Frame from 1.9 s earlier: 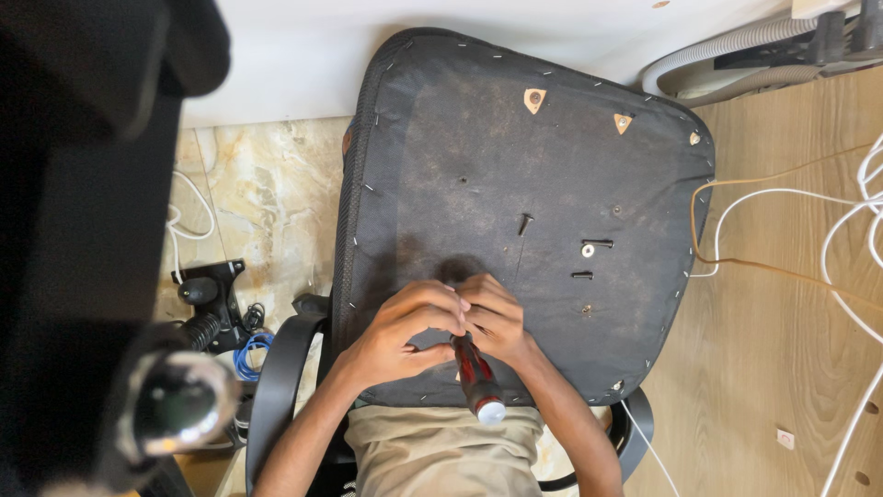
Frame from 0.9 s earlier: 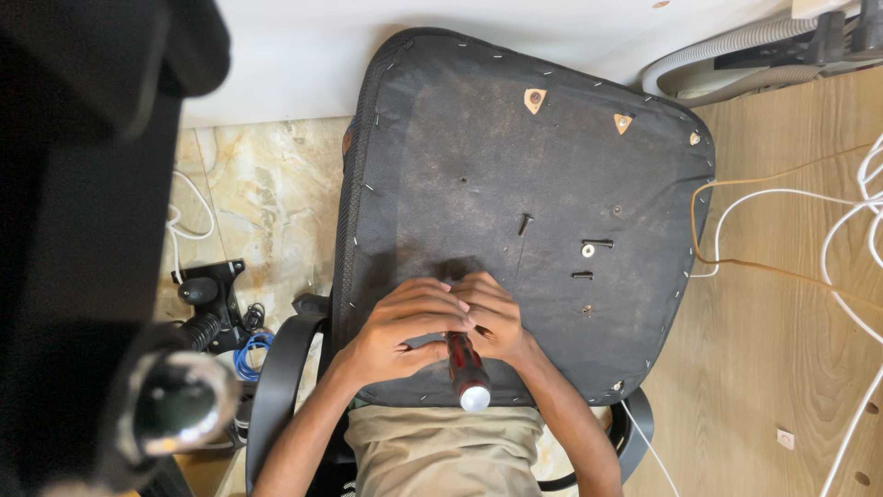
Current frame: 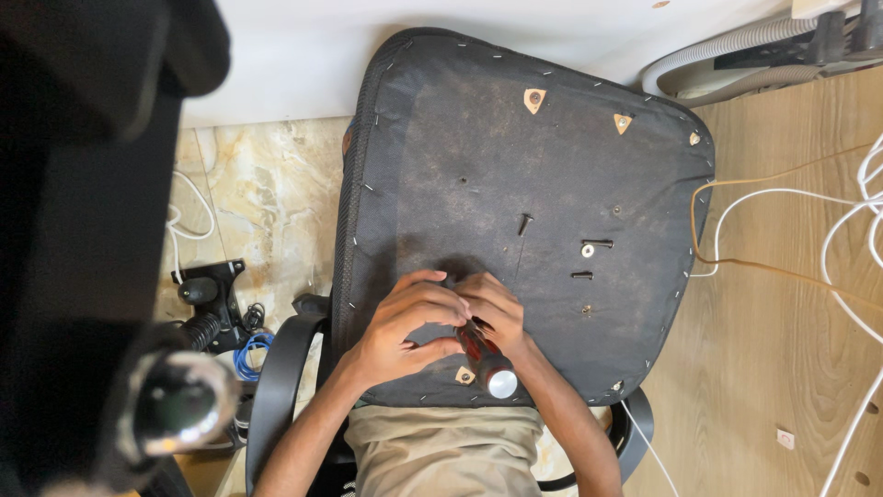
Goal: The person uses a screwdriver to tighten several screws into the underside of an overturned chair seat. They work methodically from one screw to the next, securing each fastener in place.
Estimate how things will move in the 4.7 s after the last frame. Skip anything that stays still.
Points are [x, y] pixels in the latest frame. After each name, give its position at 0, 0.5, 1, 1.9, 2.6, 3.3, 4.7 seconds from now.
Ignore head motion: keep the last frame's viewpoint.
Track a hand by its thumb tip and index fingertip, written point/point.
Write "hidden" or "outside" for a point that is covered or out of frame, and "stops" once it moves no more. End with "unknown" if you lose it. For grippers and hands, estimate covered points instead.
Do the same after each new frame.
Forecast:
red and black screwdriver: [481, 353] [490, 342] [477, 367] [476, 368] [467, 364] [470, 368] [481, 362]
left hand: [466, 351]/[456, 323] [460, 344]/[473, 309] [467, 357]/[461, 329] [462, 355]/[457, 329] [460, 355]/[460, 326] [462, 356]/[463, 331] [462, 357]/[467, 329]

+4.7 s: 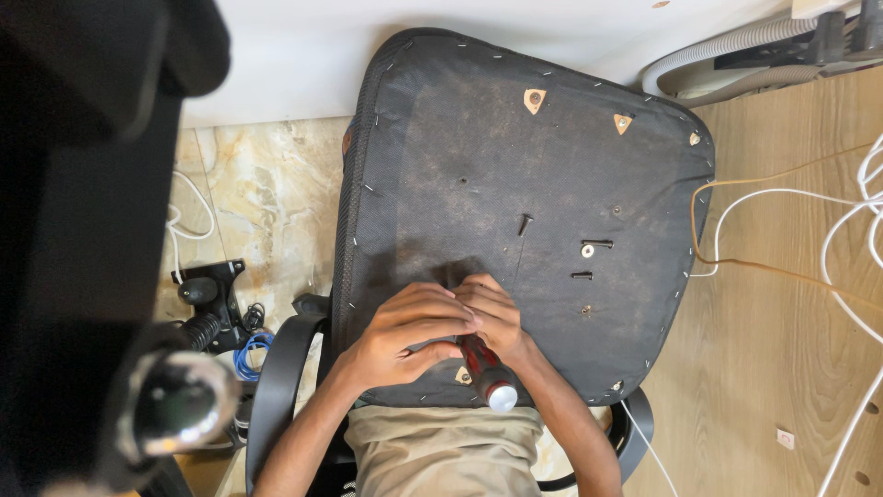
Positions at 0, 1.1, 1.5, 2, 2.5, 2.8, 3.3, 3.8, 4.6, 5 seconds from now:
red and black screwdriver: [481, 362] [468, 375] [482, 370] [471, 365] [478, 364] [476, 366] [470, 368] [473, 371] [475, 381] [522, 347]
left hand: [462, 356]/[467, 328] [464, 358]/[458, 337] [463, 361]/[471, 335] [455, 356]/[453, 330] [463, 354]/[460, 330] [463, 361]/[469, 324] [461, 350]/[453, 328] [464, 356]/[459, 336] [471, 367]/[465, 334] [446, 315]/[452, 292]

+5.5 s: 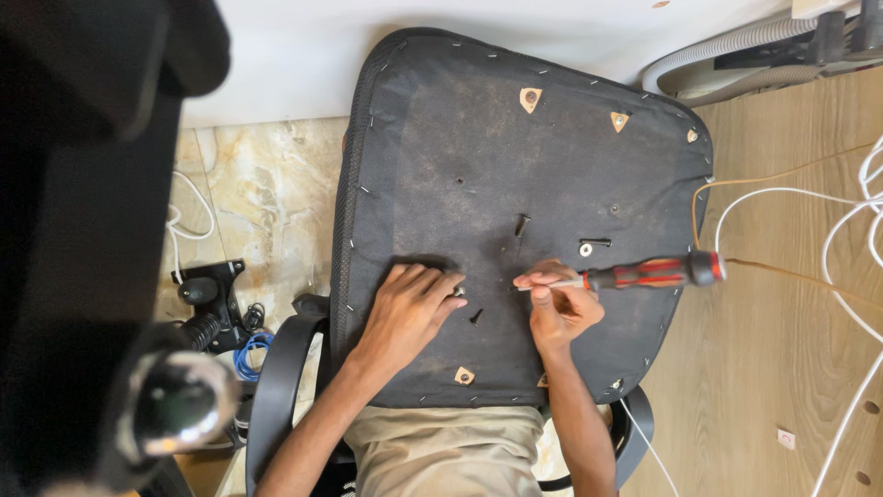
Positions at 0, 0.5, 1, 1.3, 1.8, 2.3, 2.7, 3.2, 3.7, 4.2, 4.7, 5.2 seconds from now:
red and black screwdriver: [635, 275] [628, 216] [647, 216] [671, 218] [669, 225] [683, 237] [686, 272] [681, 305] [666, 326] [652, 333] [624, 362] [634, 345]
black chair seat: [508, 228] [508, 228] [517, 219] [504, 214] [469, 216] [450, 219] stops
dark metal screw: [521, 224] [521, 224] hidden hidden hidden hidden [576, 283] hidden hidden hidden hidden hidden
silver screw: [458, 291] [466, 289] [475, 288] stops
left hand: [462, 302]/[457, 276] [500, 287]/[487, 269] [533, 221]/[534, 211] [561, 269]/[572, 251] [564, 299]/[577, 282] [554, 293]/[570, 278] [556, 291]/[572, 267] [554, 291]/[568, 267] [558, 293]/[569, 271] stops
right hand: [536, 288]/[536, 277] [586, 273]/[583, 268] [601, 275]/[597, 272] [613, 264]/[610, 260] [602, 271]/[601, 266] [604, 278]/[603, 272] [603, 280]/[604, 275] [593, 294]/[597, 289] [583, 289]/[594, 291] [578, 290]/[589, 291] [572, 295]/[580, 297] [576, 293]/[579, 296]

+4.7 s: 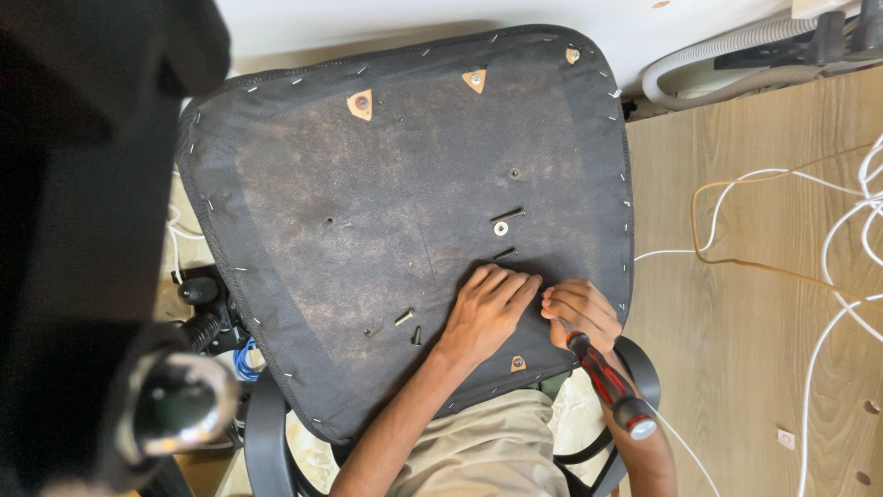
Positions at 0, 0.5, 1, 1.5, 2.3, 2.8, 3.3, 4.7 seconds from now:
red and black screwdriver: [599, 370] [611, 351] [606, 350] [608, 356] [616, 356] [590, 365] [602, 364] [592, 367]
left hand: [525, 301]/[535, 277] [522, 302]/[536, 279] [537, 307]/[538, 285] [538, 309]/[543, 290] [567, 331]/[569, 319] [557, 328]/[567, 320] [558, 333]/[569, 320] [563, 334]/[584, 319]
right hand: [544, 300]/[550, 303] [549, 297]/[552, 301] [543, 298]/[551, 301] [541, 300]/[552, 300] [543, 314]/[557, 306] [541, 315]/[548, 292] [547, 322]/[556, 305] [543, 329]/[554, 294]

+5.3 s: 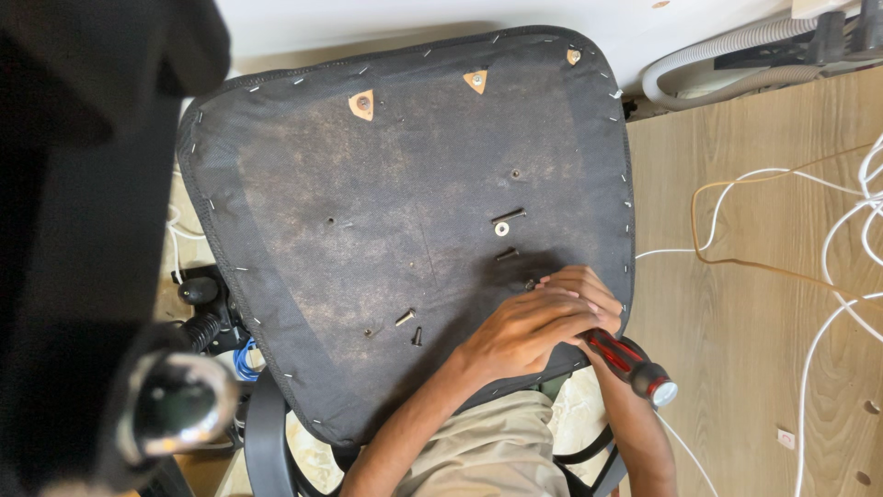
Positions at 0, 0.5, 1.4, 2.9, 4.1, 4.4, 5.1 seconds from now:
red and black screwdriver: [615, 355] [610, 356] [632, 334] [590, 368] [617, 354] [621, 338] [618, 337]
left hand: [578, 340]/[593, 320] [518, 305]/[541, 272] [534, 296]/[538, 278] [544, 306]/[544, 295] [537, 304]/[551, 294] [533, 303]/[550, 292] [544, 316]/[552, 300]
right hand: [546, 324]/[547, 287] [539, 298]/[552, 296] [543, 296]/[562, 295] [539, 321]/[552, 305] [541, 322]/[565, 308] [559, 316]/[552, 301] [544, 313]/[555, 300]

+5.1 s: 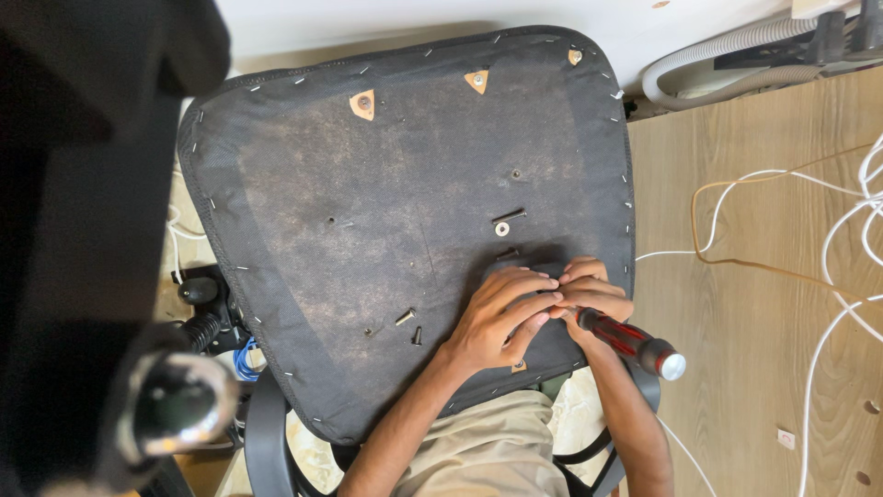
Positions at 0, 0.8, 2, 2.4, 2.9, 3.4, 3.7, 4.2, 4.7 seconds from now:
red and black screwdriver: [618, 335] [578, 351] [589, 344] [604, 354] [608, 352] [611, 358] [608, 338] [605, 333] [619, 314]
left hand: [544, 315]/[551, 299] [529, 296]/[542, 282] [530, 306]/[547, 292] [532, 303]/[543, 288] [529, 301]/[548, 291] [527, 306]/[549, 293] [540, 301]/[545, 293] [529, 302]/[547, 288] [540, 298]/[550, 290]
right hand: [544, 312]/[554, 299] [539, 321]/[547, 304] [541, 311]/[562, 292] [539, 317]/[553, 307] [553, 342]/[565, 306] [564, 356]/[565, 314] [549, 343]/[568, 304] [561, 339]/[569, 302] [575, 340]/[584, 288]

